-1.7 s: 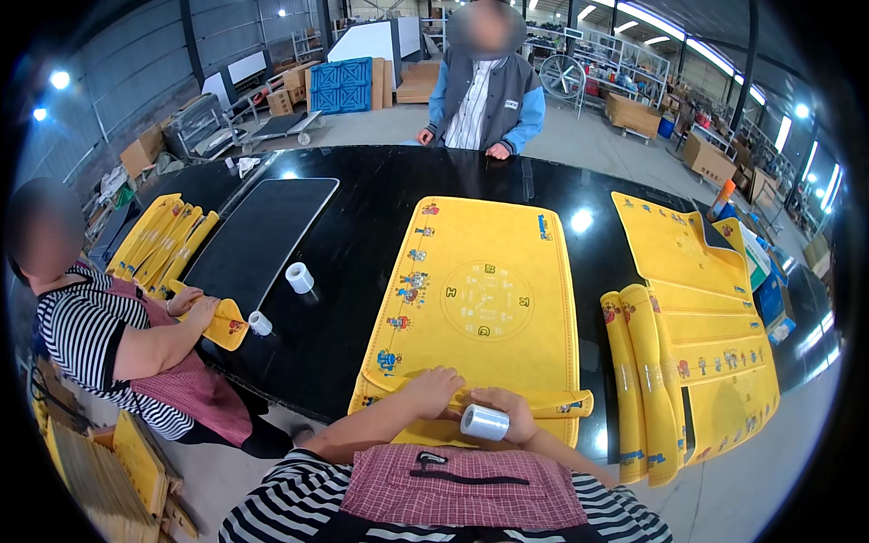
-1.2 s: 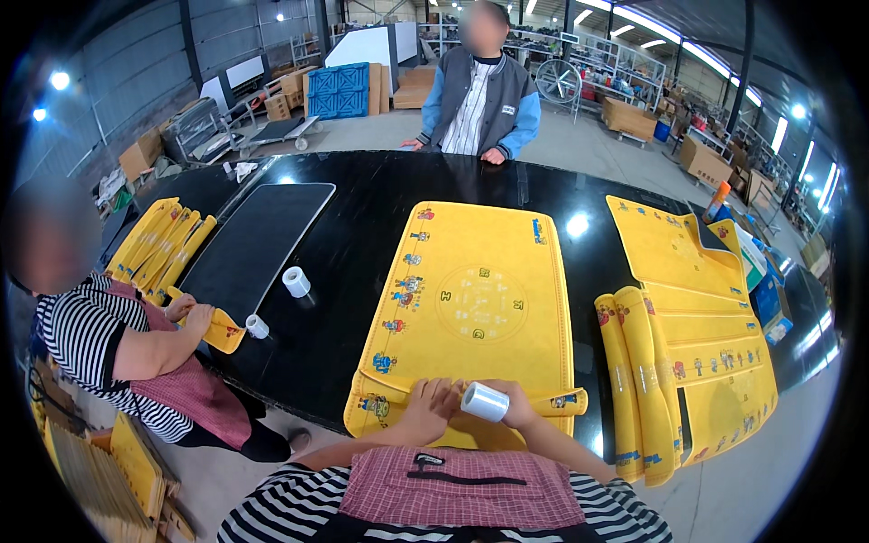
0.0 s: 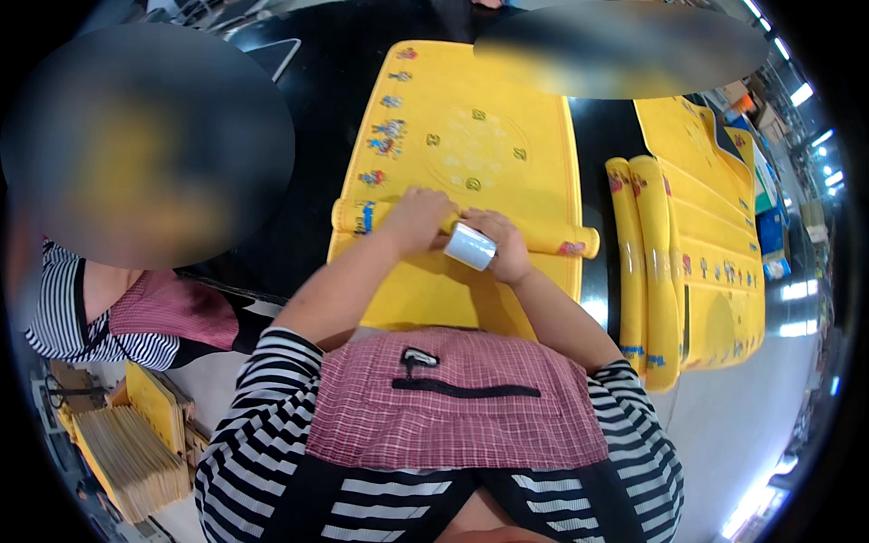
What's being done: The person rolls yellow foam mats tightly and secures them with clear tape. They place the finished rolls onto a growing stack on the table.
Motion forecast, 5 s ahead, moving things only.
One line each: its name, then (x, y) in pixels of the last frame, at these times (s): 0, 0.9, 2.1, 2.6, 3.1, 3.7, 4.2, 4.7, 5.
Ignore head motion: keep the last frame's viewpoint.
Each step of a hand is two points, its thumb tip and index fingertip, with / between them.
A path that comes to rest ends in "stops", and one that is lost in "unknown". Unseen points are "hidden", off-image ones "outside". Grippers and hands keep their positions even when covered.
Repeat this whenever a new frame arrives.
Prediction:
yellow foam mat: (459, 227) (461, 214) (707, 258) (692, 267) stops
clear tape roll: (470, 246) (502, 287) (693, 302) (652, 294) (599, 304) (613, 305) stops
yellow foam mat with black backing: (464, 143) (464, 143) (464, 143) (464, 143) (464, 143) (464, 143) (472, 171) (469, 180) (506, 113)
left hand: (443, 248)/(455, 218) (471, 234)/(459, 204) (395, 295)/(400, 270) (406, 327)/(411, 301) (410, 315)/(417, 300) (412, 311)/(415, 296) (411, 307)/(410, 297) (358, 295)/(368, 271) (502, 269)/(507, 252)
right hand: (467, 246)/(464, 225) (506, 279)/(495, 269) (690, 299)/(690, 286) (651, 296)/(652, 271) (610, 297)/(606, 289) (548, 307)/(565, 291) (565, 287)/(580, 275) (574, 265)/(567, 259) outside

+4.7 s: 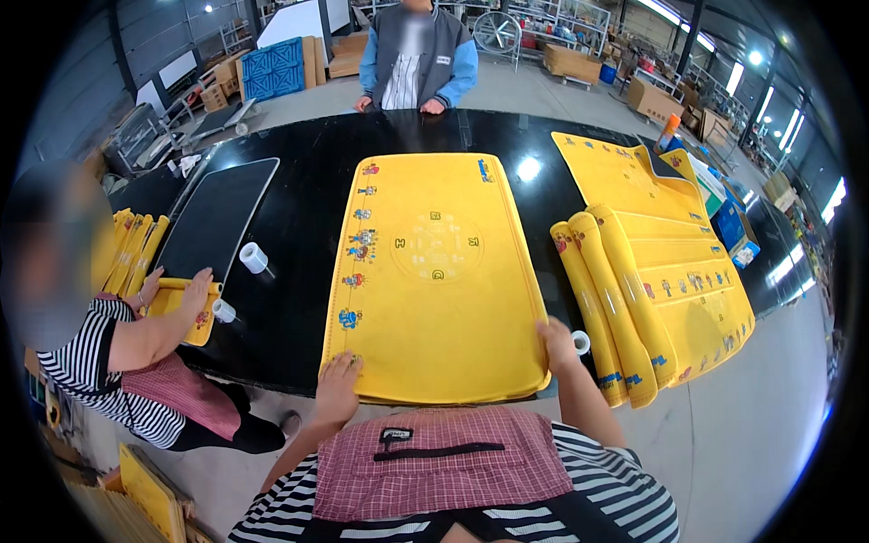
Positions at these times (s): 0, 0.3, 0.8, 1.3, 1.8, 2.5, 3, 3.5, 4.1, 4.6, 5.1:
yellow foam mat with black backing: (432, 271) (450, 209) (377, 277) (385, 303) (421, 284) (450, 272) (444, 276) (436, 279) (433, 266) (420, 268) (417, 274)
left hand: (351, 383)/(358, 361) (469, 336)/(471, 323) (446, 416)/(453, 416) (277, 321)/(281, 325) (297, 163)/(295, 150) (349, 324)/(336, 310) (350, 338)/(337, 326) (336, 364)/(318, 346) (372, 364)/(366, 335) (406, 377)/(409, 356) (418, 380)/(421, 357)
right hand: (537, 322)/(530, 320) (505, 65)/(482, 67) (386, 336)/(387, 332) (492, 294)/(499, 291) (522, 262)/(522, 256) (516, 331)/(523, 313) (531, 350)/(533, 333) (529, 366)/(529, 350) (503, 329)/(500, 313) (466, 364)/(455, 348) (480, 367)/(470, 351)

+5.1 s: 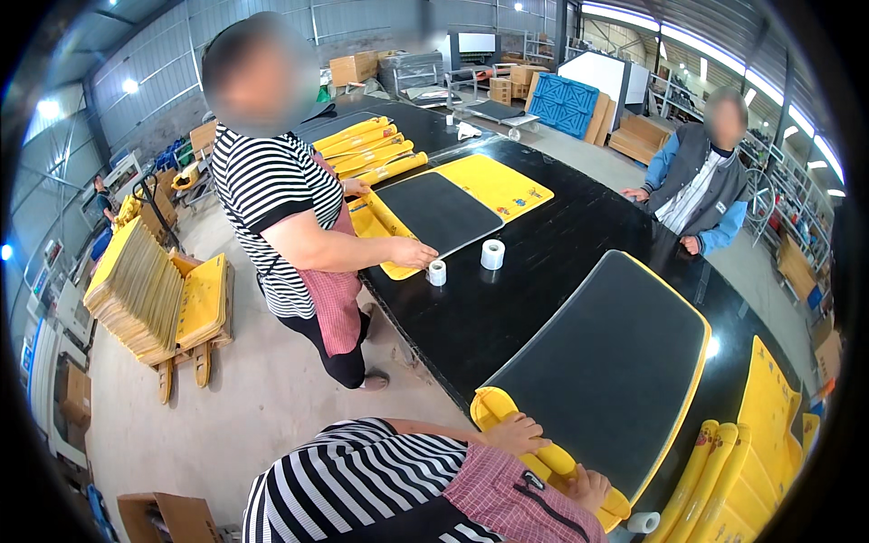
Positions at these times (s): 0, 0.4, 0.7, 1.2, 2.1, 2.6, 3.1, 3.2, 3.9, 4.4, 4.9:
yellow foam mat with black backing: (604, 380) (602, 382) (601, 388) (596, 407) (598, 402) (596, 401) (596, 402) (597, 401) (615, 382) stops
left hand: (531, 456)/(550, 442) (525, 464)/(539, 454) (513, 463)/(527, 461) (521, 463)/(529, 458) (513, 450)/(526, 449) (512, 440)/(523, 440) (515, 434)/(504, 424) (515, 433)/(502, 424) (505, 426)/(496, 418) (505, 426)/(492, 413) (495, 431)/(496, 422)
right hand: (571, 483)/(580, 466) (563, 491)/(569, 481) (556, 492)/(559, 479) (556, 493)/(555, 480) (556, 497)/(564, 481) (571, 495)/(572, 484) (583, 499)/(585, 497) (585, 504)/(587, 496) (586, 502)/(587, 498) (586, 505)/(588, 504) (581, 511)/(587, 502)

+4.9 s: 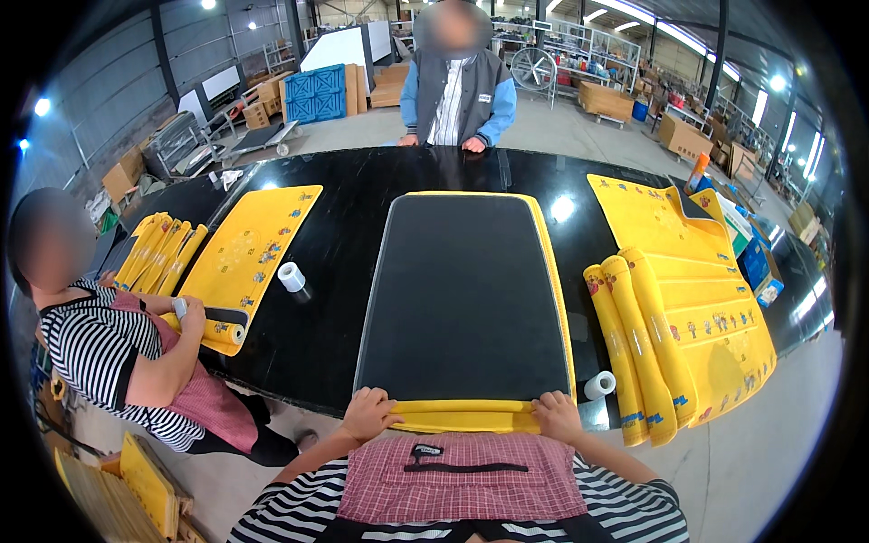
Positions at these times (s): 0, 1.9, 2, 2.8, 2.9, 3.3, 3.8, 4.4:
yellow foam mat with black backing: (462, 301) (460, 324) (460, 324) (461, 290) (463, 291) (465, 358) (468, 348) (470, 311)
left hand: (400, 415)/(395, 407) (441, 354)/(435, 333) (442, 357)/(435, 333) (453, 307)/(443, 291) (450, 305)/(441, 288) (446, 383)/(438, 365) (467, 347)/(461, 328) (456, 332)/(455, 308)
right hand: (535, 415)/(534, 405) (513, 351)/(521, 327) (513, 349)/(520, 325) (500, 307)/(508, 288) (499, 305)/(506, 288) (504, 389)/(513, 364) (505, 371)/(505, 346) (495, 322)/(502, 309)

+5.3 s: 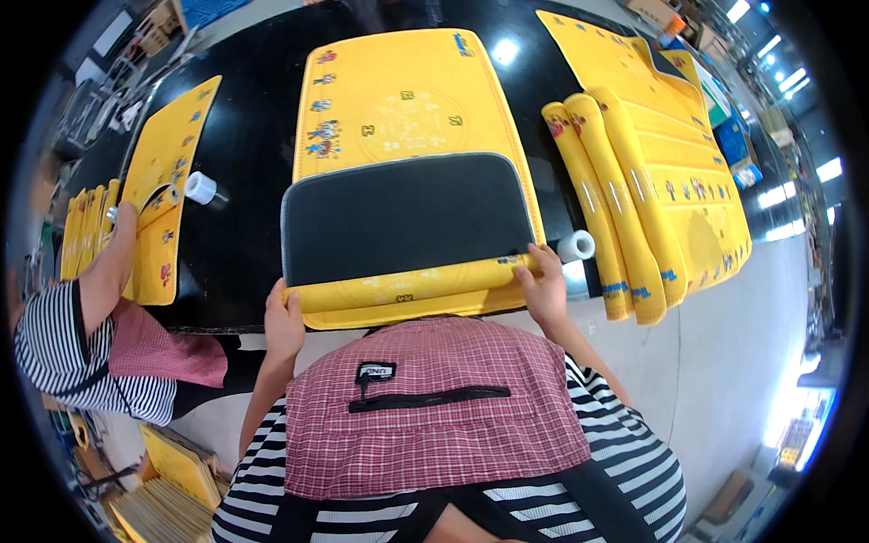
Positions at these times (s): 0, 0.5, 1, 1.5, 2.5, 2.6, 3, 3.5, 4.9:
clear tape roll: (576, 247) (576, 247) (576, 247) (576, 247) (576, 247) (576, 247) (566, 255) (566, 257) (517, 224)
yellow foam mat with black backing: (410, 278) (410, 280) (413, 217) (408, 200) (435, 256) (432, 256) (428, 252) stops
left hand: (293, 293)/(283, 280) (299, 297)/(288, 283) (411, 222)/(402, 191) (399, 223)/(385, 190) (413, 281)/(419, 237) (412, 286)/(417, 242) (421, 279)/(422, 236) stops
right hand: (519, 270)/(532, 247) (523, 271)/(538, 244) (465, 216)/(466, 184) (444, 211)/(442, 180) (496, 228)/(500, 199) (556, 212)/(550, 195) (577, 246)/(574, 241) (578, 250)/(574, 243) (509, 221)/(512, 204)

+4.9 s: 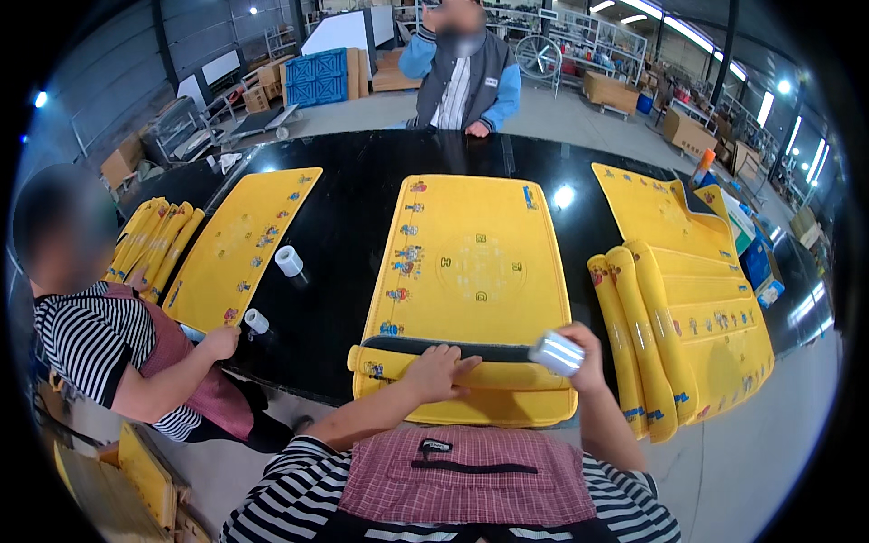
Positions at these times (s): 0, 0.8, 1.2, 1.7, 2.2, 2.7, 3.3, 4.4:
clear tape roll: (557, 353) (485, 344) (468, 402) (457, 407) (467, 376) (465, 376) (472, 300) (481, 336)
yellow foam mat with black backing: (475, 372) (473, 373) (464, 382) (455, 385) (456, 366) (461, 346) (461, 320) (463, 325)
left hand: (468, 392)/(476, 358) (473, 366)/(472, 348) (462, 357)/(457, 355) (450, 364)/(448, 358) (454, 393)/(455, 360) (453, 368)/(461, 333) (457, 340)/(456, 311) (454, 344)/(453, 318)
right hand: (551, 352)/(555, 338) (477, 344)/(476, 345) (463, 385)/(486, 329) (465, 399)/(479, 348) (475, 373)/(483, 323) (469, 368)/(468, 349) (474, 301)/(472, 296) (479, 334)/(476, 323)

